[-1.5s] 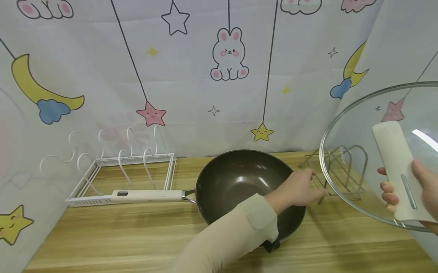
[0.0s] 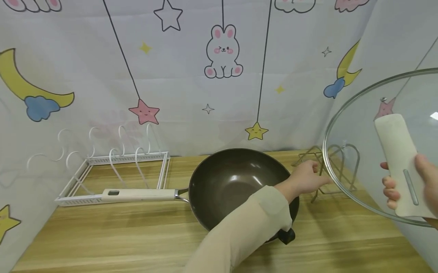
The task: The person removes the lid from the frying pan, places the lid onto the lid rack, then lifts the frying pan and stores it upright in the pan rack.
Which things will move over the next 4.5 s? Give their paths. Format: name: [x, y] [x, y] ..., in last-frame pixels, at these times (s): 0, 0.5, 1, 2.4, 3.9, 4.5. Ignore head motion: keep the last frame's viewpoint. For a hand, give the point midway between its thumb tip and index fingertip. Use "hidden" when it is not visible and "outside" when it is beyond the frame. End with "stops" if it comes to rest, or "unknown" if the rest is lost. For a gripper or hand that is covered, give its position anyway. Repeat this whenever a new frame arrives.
glass lid with cream handle: [398, 148] [404, 148] [406, 148] [412, 147] [408, 146] [404, 147]
left hand: [321, 170] [324, 167] [323, 159] [317, 162] stops
right hand: [392, 160] [398, 162] [400, 163] [406, 164] [404, 163] [397, 166]

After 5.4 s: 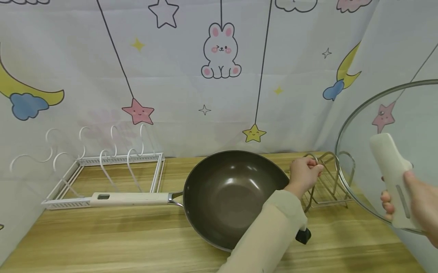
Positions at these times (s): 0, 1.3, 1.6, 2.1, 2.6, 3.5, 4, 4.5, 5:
glass lid with cream handle: [400, 157] [396, 165] [394, 167] [396, 166] [395, 162] [389, 158] [384, 155] [384, 152] [384, 150]
right hand: [387, 174] [379, 183] [379, 184] [377, 185] [370, 181] [362, 177] [361, 173] [359, 170] [356, 166]

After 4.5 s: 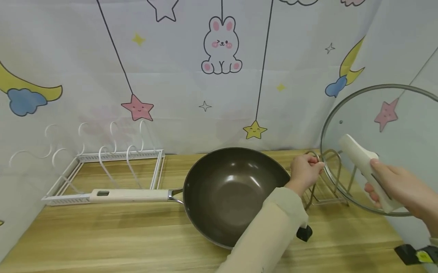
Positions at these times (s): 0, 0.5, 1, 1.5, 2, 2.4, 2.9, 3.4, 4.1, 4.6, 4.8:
glass lid with cream handle: [387, 150] [387, 148] [388, 147] [385, 145] [382, 145] [380, 145] [380, 144] [379, 144] [374, 145] [371, 145] [370, 144]
right hand: [361, 168] [358, 164] [358, 162] [356, 158] [353, 158] [350, 160] [351, 161] [355, 160] [349, 161] stops

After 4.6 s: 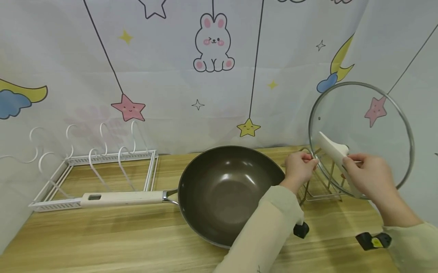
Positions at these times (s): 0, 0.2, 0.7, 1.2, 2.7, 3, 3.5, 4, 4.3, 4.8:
left hand: [310, 160] [310, 160] [311, 160] [320, 167] [311, 165] [306, 168] [296, 170] [288, 176] [284, 179] [279, 185]
right hand: [339, 157] [338, 157] [337, 157] [335, 156] [330, 164] [329, 165] [327, 170] [321, 172] [317, 175] [307, 181]

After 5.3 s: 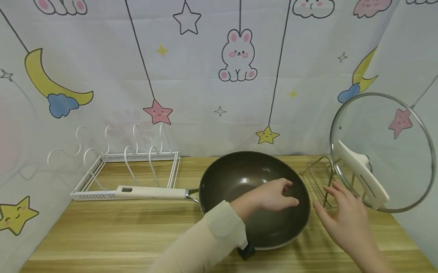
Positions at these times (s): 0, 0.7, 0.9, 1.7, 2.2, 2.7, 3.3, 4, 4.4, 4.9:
left hand: [291, 191] [281, 194] [278, 195] [265, 197] [260, 198] [255, 197] [242, 196] [219, 191] [198, 189] [186, 191]
right hand: [313, 193] [297, 198] [293, 198] [283, 205] [279, 209] [276, 213] [271, 219] [265, 225] stops

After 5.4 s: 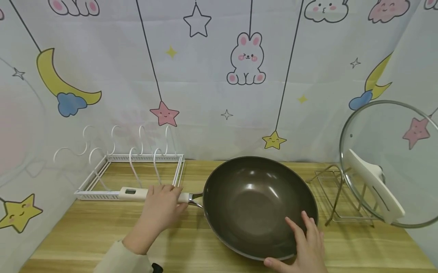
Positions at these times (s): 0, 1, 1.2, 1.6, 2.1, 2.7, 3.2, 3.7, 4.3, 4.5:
dark frying pan with cream handle: [260, 207] [260, 204] [259, 202] [259, 198] [258, 196] [257, 195] [257, 191] [257, 188] [256, 185] [257, 185]
left hand: [182, 195] [169, 193] stops
right hand: [272, 235] [287, 230] [287, 228] [287, 222] [287, 217] [286, 215] [287, 210] [287, 207] [288, 204] unknown

